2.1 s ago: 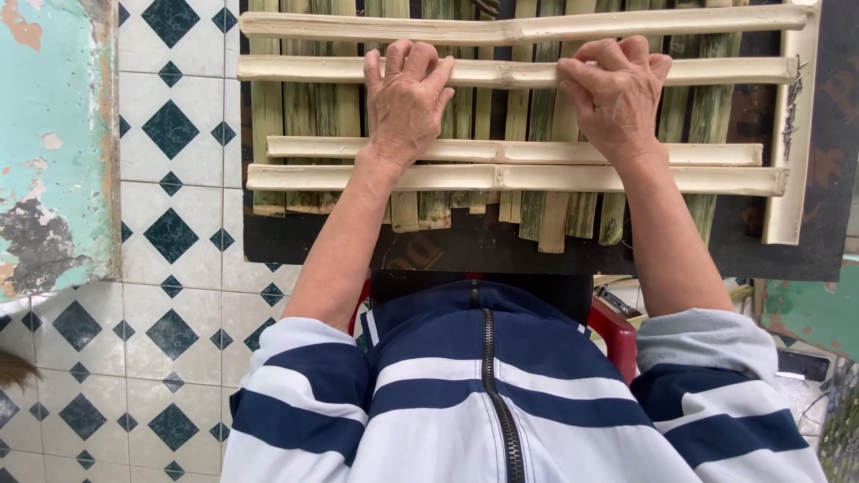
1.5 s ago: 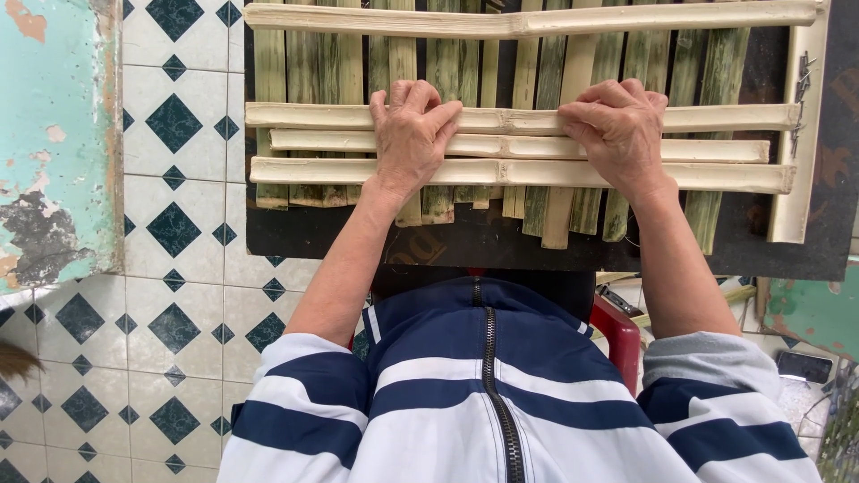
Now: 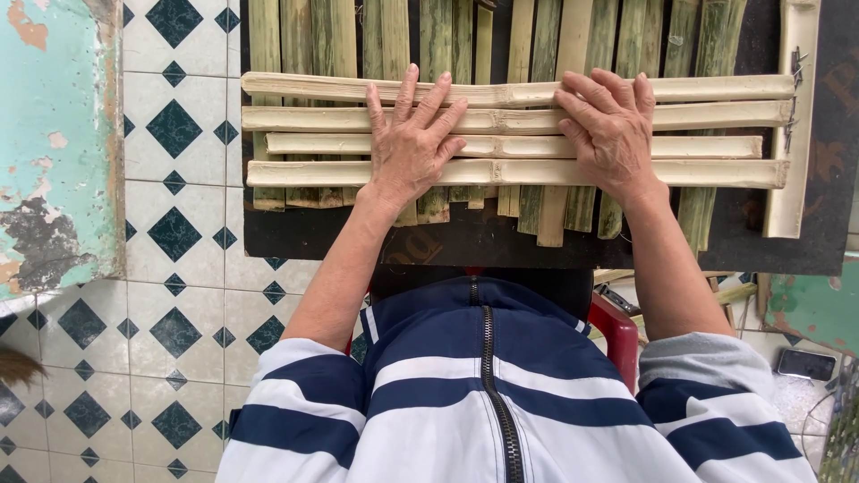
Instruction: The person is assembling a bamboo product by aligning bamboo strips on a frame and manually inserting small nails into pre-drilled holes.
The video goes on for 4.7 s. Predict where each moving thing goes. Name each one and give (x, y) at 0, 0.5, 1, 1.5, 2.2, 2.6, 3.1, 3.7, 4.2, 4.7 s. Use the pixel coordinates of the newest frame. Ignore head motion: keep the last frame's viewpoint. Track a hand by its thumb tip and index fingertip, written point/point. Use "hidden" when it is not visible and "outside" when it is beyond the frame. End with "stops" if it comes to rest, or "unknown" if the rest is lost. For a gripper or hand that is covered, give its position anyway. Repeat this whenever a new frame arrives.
slightly bent light green bamboo strip: (510, 95) (513, 96) (512, 83) (515, 80) (516, 72) stops
dark green mottled bamboo strip: (511, 121) (511, 121) (511, 121) (511, 121) (511, 121) (511, 120) (511, 121) (515, 106) (515, 100) (515, 97)
left hand: (467, 140)/(466, 101) (442, 96)/(442, 84) (438, 78)/(435, 74) (443, 89)/(437, 91) (438, 87)/(443, 67) (431, 122)/(425, 122) (441, 128)/(433, 111) (452, 111)/(440, 115) (465, 118)/(465, 64) (462, 113)/(463, 66)
right hand: (558, 118)/(557, 94) (577, 92)/(575, 79) (573, 74)/(574, 70) (572, 88)/(579, 86) (566, 84)/(577, 71) (564, 128)/(570, 122) (567, 130)/(572, 105) (569, 113)/(584, 114) (555, 112)/(571, 71) (547, 109)/(563, 72)

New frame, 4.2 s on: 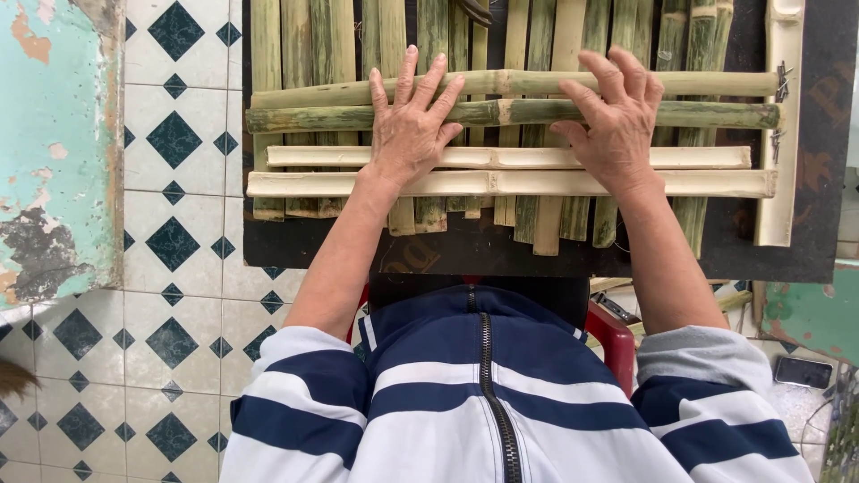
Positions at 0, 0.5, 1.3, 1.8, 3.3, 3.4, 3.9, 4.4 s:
left hand: (463, 129)/(462, 77) (460, 124)/(460, 79) (457, 124)/(461, 80) (454, 134)/(456, 92) (472, 151)/(478, 109) (479, 156)/(484, 107) (462, 192)/(457, 166) (464, 165)/(462, 168)
right hand: (550, 123)/(566, 84) (542, 120)/(557, 85) (532, 115)/(553, 99) (530, 132)/(549, 113) (543, 150)/(560, 136) (541, 151)/(559, 139) (528, 192)/(545, 163) (556, 168)/(555, 176)

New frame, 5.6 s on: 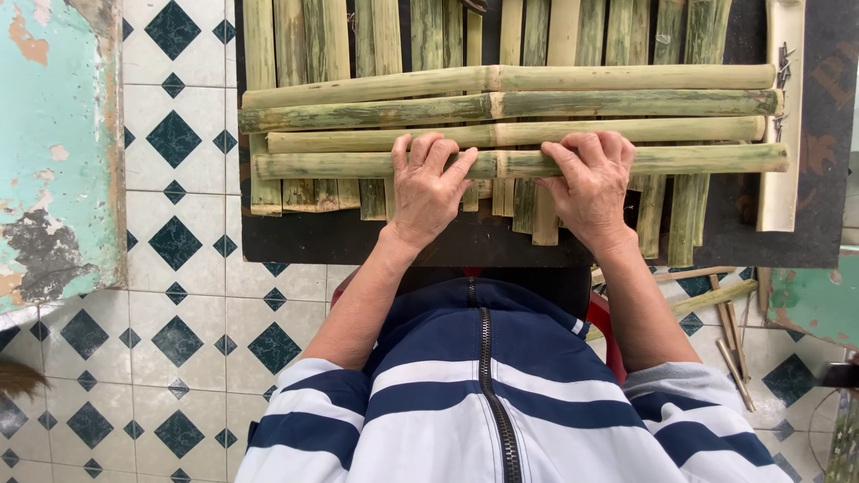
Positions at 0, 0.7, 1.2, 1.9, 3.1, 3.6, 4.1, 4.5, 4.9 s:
left hand: (472, 177)/(471, 153) (478, 138)/(474, 102) (478, 144)/(477, 104) (489, 136)/(472, 79) (469, 114)/(465, 63) (474, 115)/(468, 62) (475, 114)/(471, 67) (472, 114)/(465, 82) (479, 167)/(463, 97)
right hand: (531, 173)/(546, 147) (520, 176)/(542, 137) (519, 179)/(539, 143) (522, 125)/(536, 81) (517, 79)/(522, 71) (521, 82)/(523, 75) (522, 101)/(521, 75) (515, 98)/(525, 74) (559, 142)/(579, 86)

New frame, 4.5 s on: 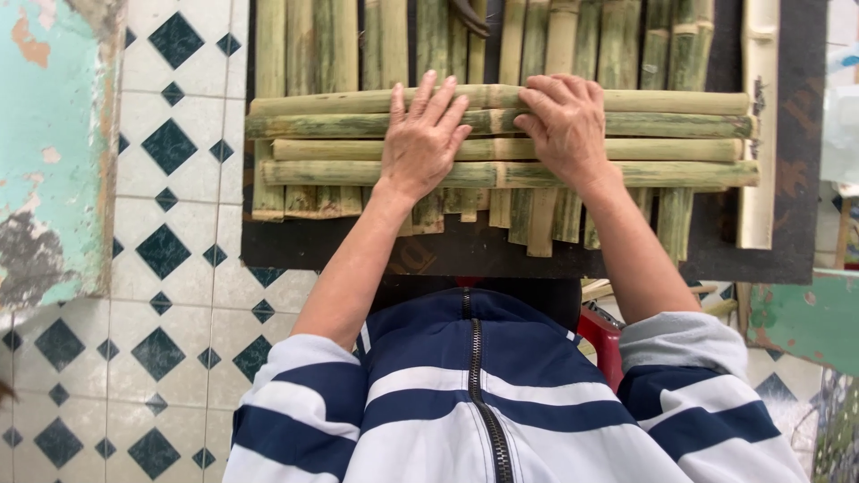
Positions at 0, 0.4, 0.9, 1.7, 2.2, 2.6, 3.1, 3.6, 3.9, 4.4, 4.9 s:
slightly bent light green bamboo strip: (499, 97) (502, 96) (502, 96) (502, 96) (502, 96) (502, 96) (502, 96) (499, 51) stops
dark green mottled bamboo strip: (501, 122) (501, 122) (501, 122) (501, 122) (501, 122) (501, 122) (503, 121) (500, 76) stops
shorter yellowish bamboo strip: (503, 149) (503, 149) (503, 149) (503, 149) (503, 149) (503, 149) (507, 149) (503, 104) (504, 104) (506, 127) (505, 133)
left hand: (472, 126)/(466, 96) (478, 175)/(464, 110) (466, 200)/(469, 138) (451, 177)/(445, 169) (447, 175)/(447, 167) (448, 178)/(444, 175) (452, 165)/(453, 110) (445, 118)/(449, 64) (448, 126)/(442, 105) (443, 114)/(439, 121) (460, 130)/(451, 119)
right hand: (512, 112)/(522, 91) (553, 155)/(572, 104) (531, 193)/(545, 140) (542, 179)/(545, 162) (538, 173)/(558, 160) (534, 178)/(555, 175) (532, 157)/(551, 103) (528, 112)/(553, 59) (533, 125)/(551, 102) (546, 115)/(551, 119) (537, 135)/(553, 117)

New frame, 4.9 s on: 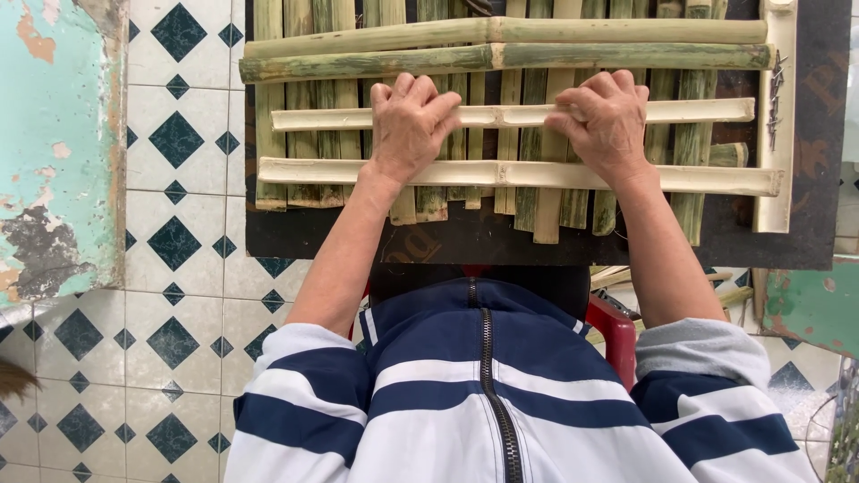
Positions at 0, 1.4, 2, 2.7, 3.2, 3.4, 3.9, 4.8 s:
slightly bent light green bamboo strip: (505, 30) (505, 30) (505, 30) (507, 43) (514, 81) (512, 83) (516, 72) (516, 72)
dark green mottled bamboo strip: (505, 56) (508, 81) (511, 106) (513, 99) stops
left hand: (464, 115)/(454, 104) (456, 90)/(446, 78) (470, 127)/(467, 99) (434, 67)/(433, 40) (444, 65)/(440, 70) (435, 68)/(436, 76) (468, 139)/(463, 80) (462, 133)/(487, 100)
right hand: (544, 119)/(561, 100) (563, 81)/(567, 78) (568, 97)/(576, 97) (563, 56)/(578, 34) (598, 63)/(585, 63) (589, 65)/(591, 65) (557, 114)/(569, 60) (544, 137)/(535, 99)

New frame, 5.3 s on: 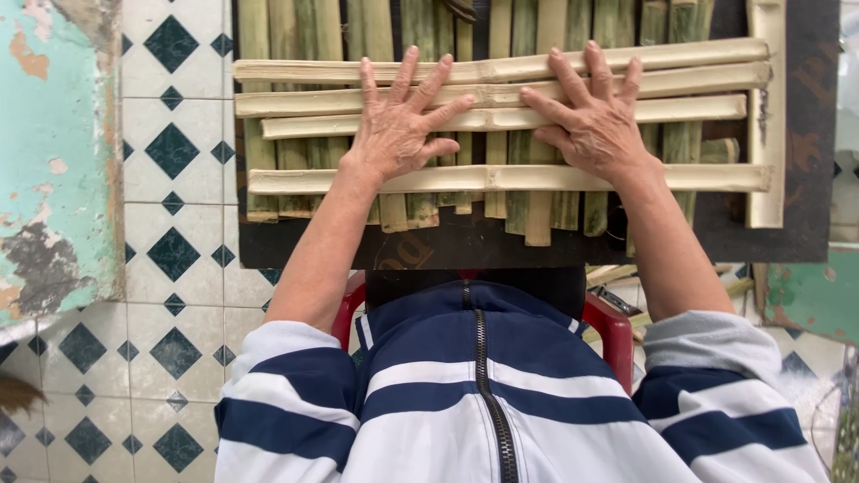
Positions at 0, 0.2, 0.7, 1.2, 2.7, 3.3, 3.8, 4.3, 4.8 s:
wide split bamboo tray with nails: (768, 107) (768, 107) (768, 107) (788, 95) (533, 156) (526, 144) (525, 144) (517, 147) (513, 147)
left hand: (461, 148)/(476, 95) (464, 143)/(483, 95) (463, 138)/(483, 93) (462, 138)/(483, 96) (420, 168)/(410, 138) (411, 169)/(410, 154) (405, 171)/(411, 146) (404, 162)/(406, 140) (406, 174)/(408, 161)
right hand: (535, 132)/(521, 91) (565, 112)/(578, 58) (744, 206)/(820, 168) (778, 174)/(804, 166) (687, 189)/(667, 150) (677, 165)/(660, 123) (670, 157)/(687, 118) stops

